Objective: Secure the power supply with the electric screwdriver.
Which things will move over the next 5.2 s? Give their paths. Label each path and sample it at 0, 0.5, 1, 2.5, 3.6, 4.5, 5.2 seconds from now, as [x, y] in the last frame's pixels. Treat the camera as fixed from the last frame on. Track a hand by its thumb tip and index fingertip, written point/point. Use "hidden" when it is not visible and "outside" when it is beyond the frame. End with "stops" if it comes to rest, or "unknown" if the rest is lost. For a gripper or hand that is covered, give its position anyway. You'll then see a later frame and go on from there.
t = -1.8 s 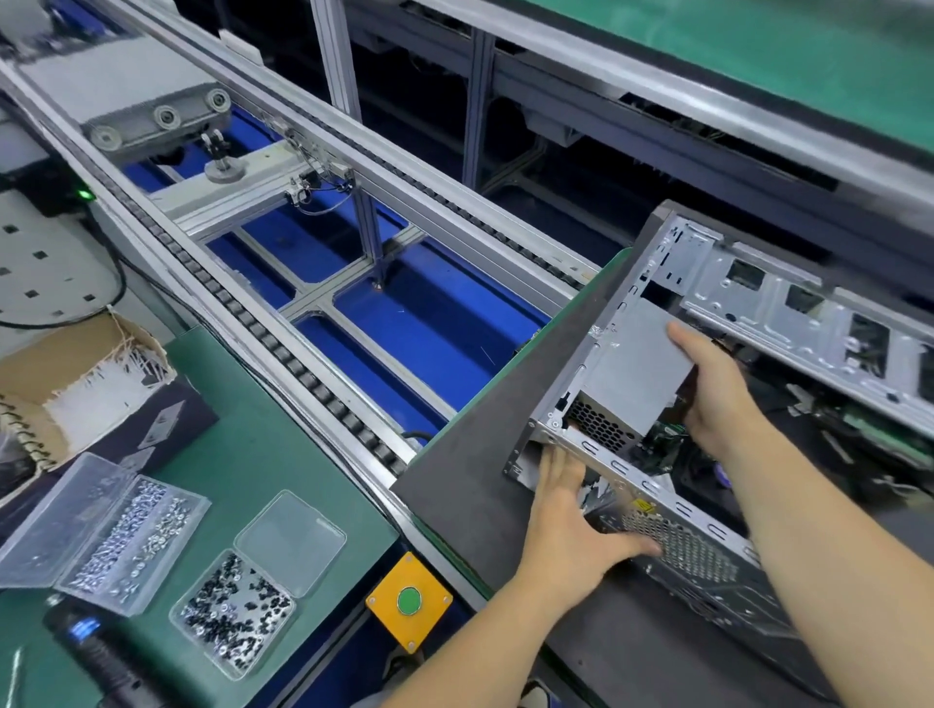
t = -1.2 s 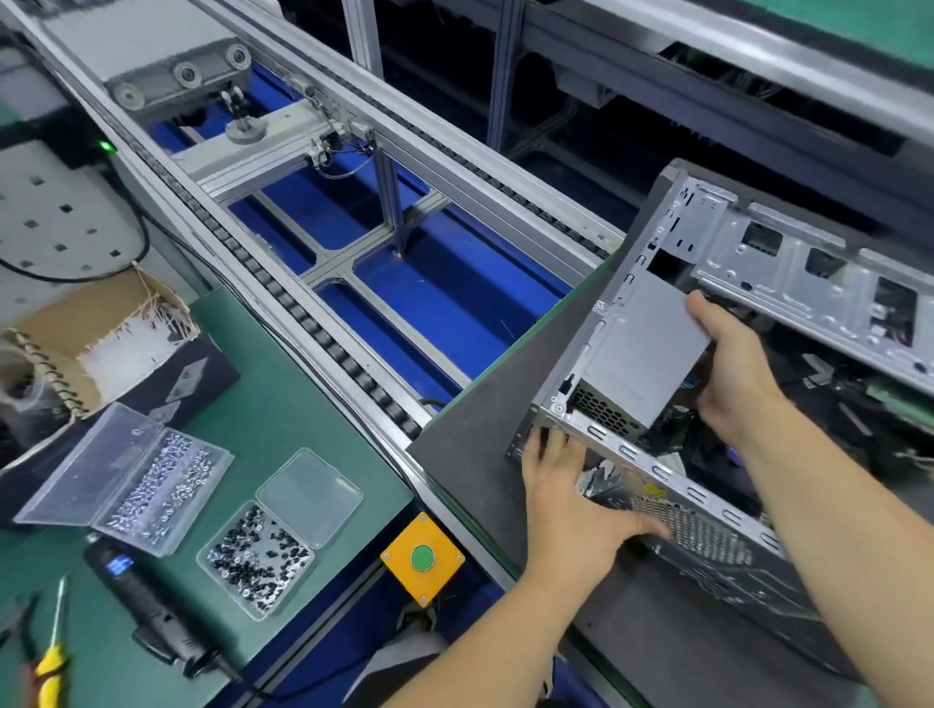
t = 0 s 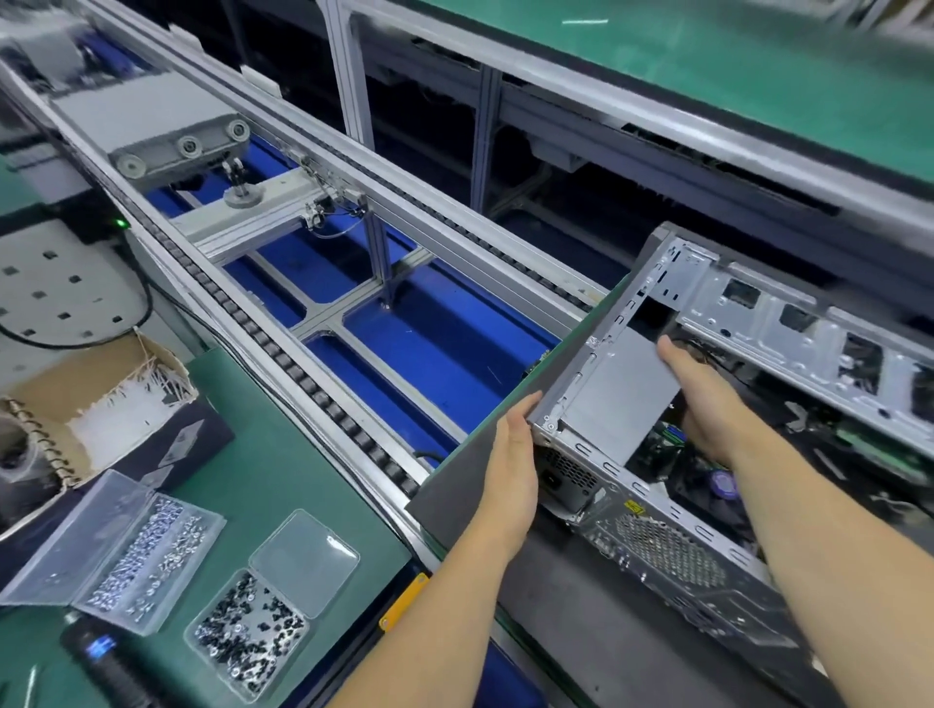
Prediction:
right hand: [666, 328]/[644, 343] [646, 329]/[611, 347] [656, 333]/[629, 347] [654, 337]/[623, 354] [650, 346]/[618, 361] [805, 398]/[790, 385] outside

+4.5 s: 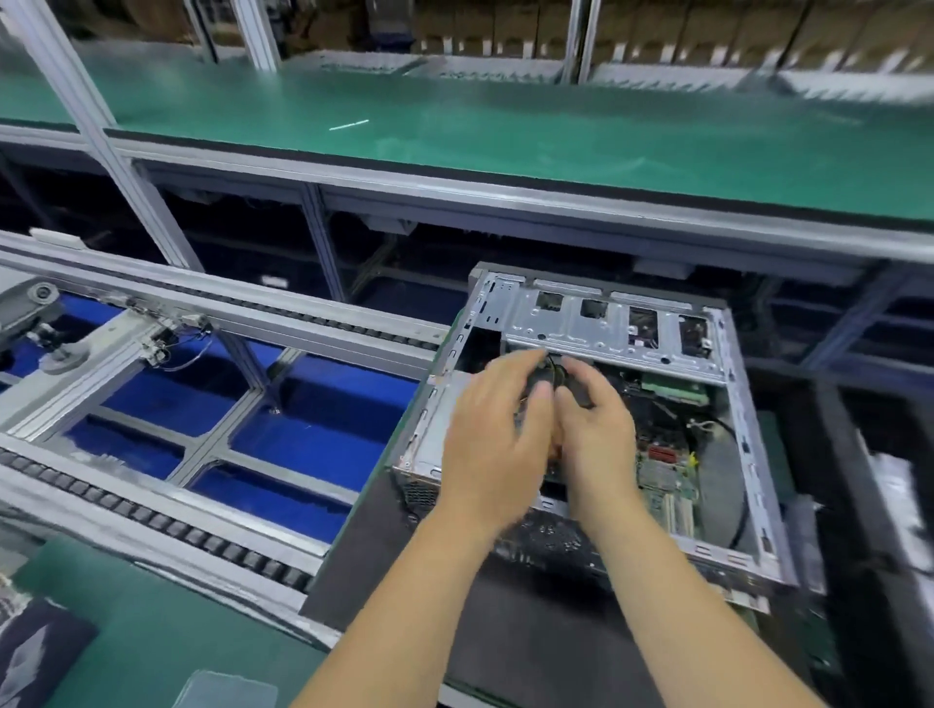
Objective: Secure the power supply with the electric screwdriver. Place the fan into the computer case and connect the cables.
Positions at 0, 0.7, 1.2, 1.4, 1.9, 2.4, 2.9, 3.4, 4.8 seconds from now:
black case fan: hidden outside outside outside outside outside [875, 446] [610, 381] [833, 397]
left hand: [542, 388]/[551, 348] [721, 463]/[713, 473] [925, 525]/[910, 527] [898, 587]/[906, 589] [873, 595]/[877, 583] outside [845, 396]/[851, 411] [596, 361]/[588, 360] [825, 375]/[813, 351]
right hand: [544, 379]/[533, 373] [856, 486]/[849, 473] [882, 602]/[866, 576] [891, 645]/[886, 642] outside/[814, 656] [899, 662]/[932, 629] [873, 390]/[874, 398] [668, 383]/[672, 365] [829, 388]/[820, 369]

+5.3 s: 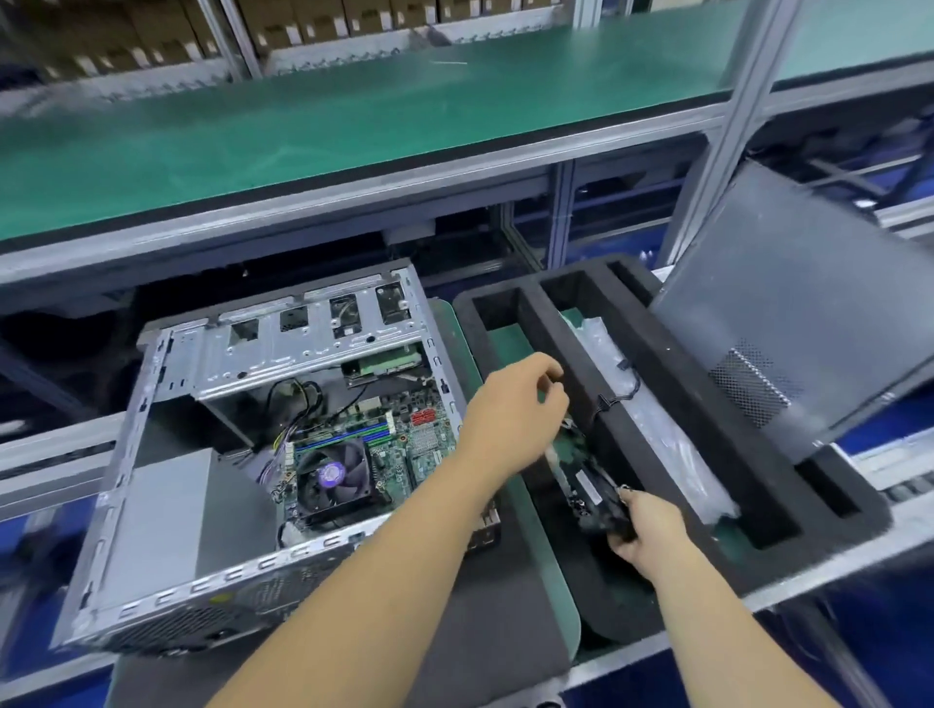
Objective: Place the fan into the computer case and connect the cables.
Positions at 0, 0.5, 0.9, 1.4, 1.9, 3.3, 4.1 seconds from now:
black cable with connectors: [628, 390] [628, 390] [623, 375] [520, 325] [274, 432] [310, 410] [318, 385]
left hand: [555, 383]/[565, 377] [455, 389]/[468, 369] [485, 379]/[484, 377] [447, 348]/[464, 366] [241, 381]/[297, 371] [285, 382]/[319, 385] [342, 410]/[366, 417]
right hand: [612, 502]/[613, 497] [610, 518]/[607, 524] [587, 409]/[623, 398] [513, 318]/[510, 311] [301, 463]/[277, 460] [313, 392]/[301, 413] [280, 287]/[255, 300]

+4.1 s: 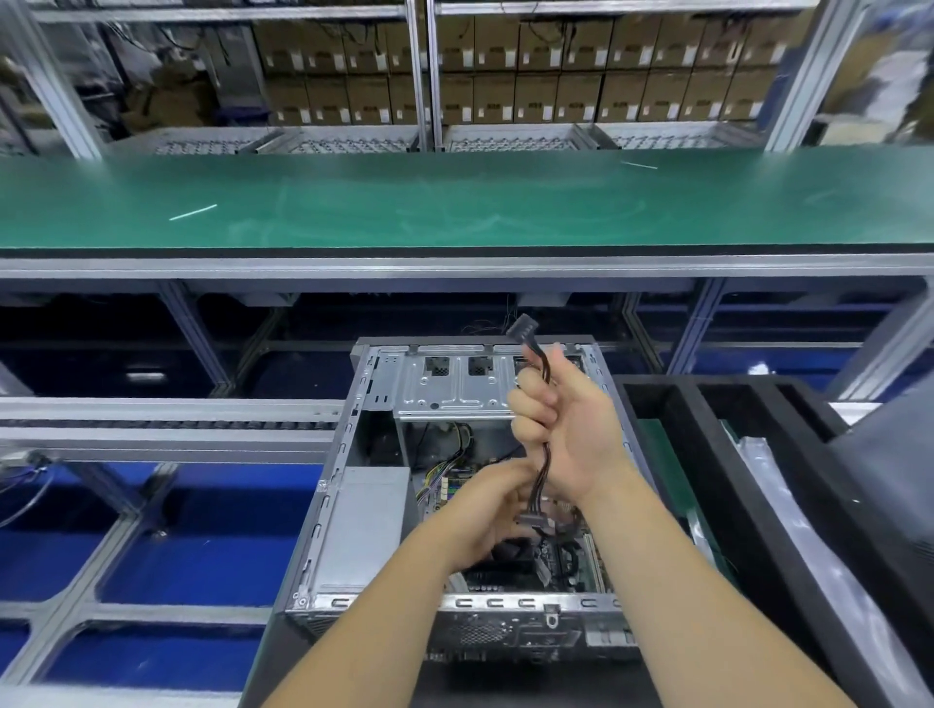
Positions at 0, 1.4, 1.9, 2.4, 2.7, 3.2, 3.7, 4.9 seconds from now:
black cable with connectors: [543, 445] [540, 475] [561, 499] [561, 498] [545, 481] [551, 481] stops
left hand: [547, 473]/[566, 486] [527, 435]/[542, 451] [523, 466]/[526, 466] [522, 466]/[522, 469] [535, 451]/[540, 460] [525, 457]/[537, 439] [520, 462]/[516, 433] [529, 468]/[525, 439]
right hand: [543, 351]/[518, 356] [547, 444]/[543, 438] [580, 456]/[565, 457] [582, 458]/[565, 461] [554, 454]/[543, 453] [556, 464]/[545, 466] [589, 459]/[572, 461] [586, 455]/[569, 464]

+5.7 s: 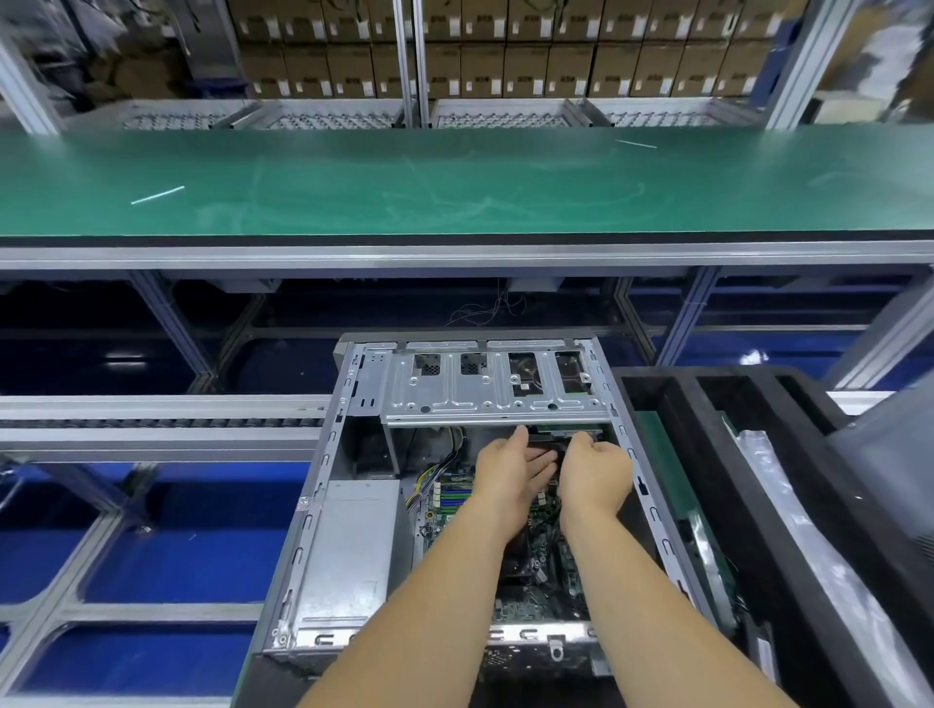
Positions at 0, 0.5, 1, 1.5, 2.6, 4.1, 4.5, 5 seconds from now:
black cable with connectors: [552, 493] [550, 497] [553, 499] [533, 521] [461, 424] [534, 470] [549, 505] [567, 506]
left hand: [530, 436]/[534, 444] [531, 445]/[515, 441] [532, 453]/[546, 458] [529, 472]/[539, 474] [433, 424]/[442, 420] [504, 469]/[510, 439] [537, 500]/[527, 521] [503, 460]/[504, 448]
right hand: [584, 445]/[574, 466] [594, 438]/[576, 454] [586, 439]/[569, 454] [546, 444]/[526, 489] [495, 451]/[508, 495] [539, 426]/[535, 454] [552, 461]/[544, 489] [573, 443]/[548, 457]

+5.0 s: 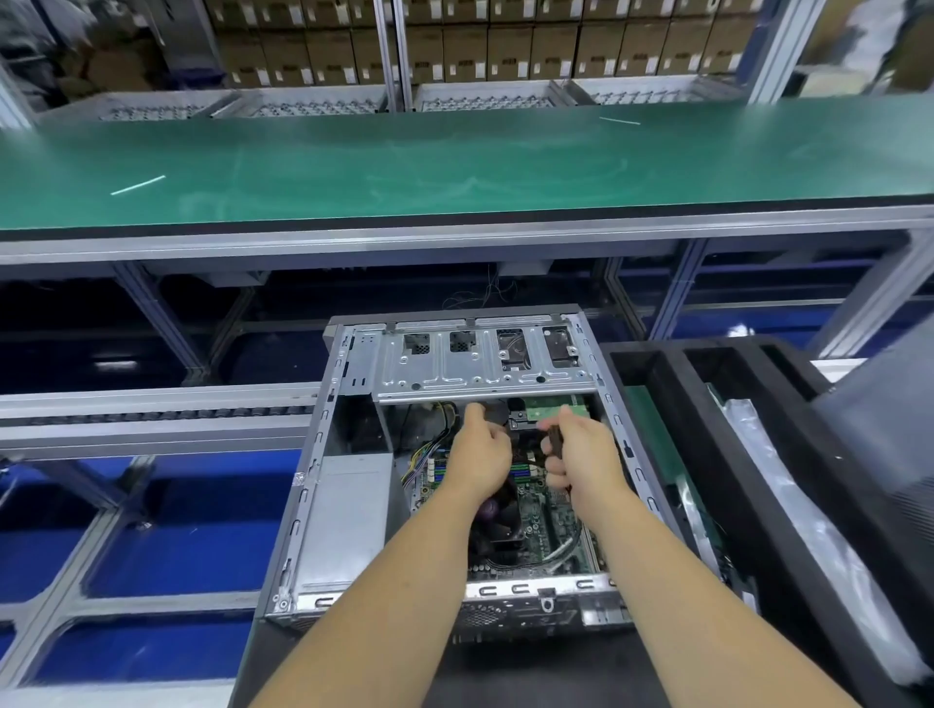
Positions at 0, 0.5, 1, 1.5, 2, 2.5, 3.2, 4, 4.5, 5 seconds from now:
black cable with connectors: [558, 474] [552, 474] [554, 477] [534, 474] [484, 409] [486, 445] [490, 440] [506, 429] stops
left hand: [494, 434]/[495, 422] [503, 440]/[510, 414] [510, 439]/[506, 408] [539, 528]/[518, 509] [449, 405]/[435, 415] [442, 438]/[460, 421] [426, 447]/[421, 459] [425, 439]/[418, 453] stops
right hand: [561, 413]/[537, 428] [530, 444]/[542, 430] [542, 429]/[534, 435] [525, 422]/[523, 402] [504, 420]/[508, 424] [523, 464]/[507, 456] [521, 440]/[515, 441] [516, 430]/[510, 412] [508, 436]/[500, 415] [512, 443]/[509, 428]

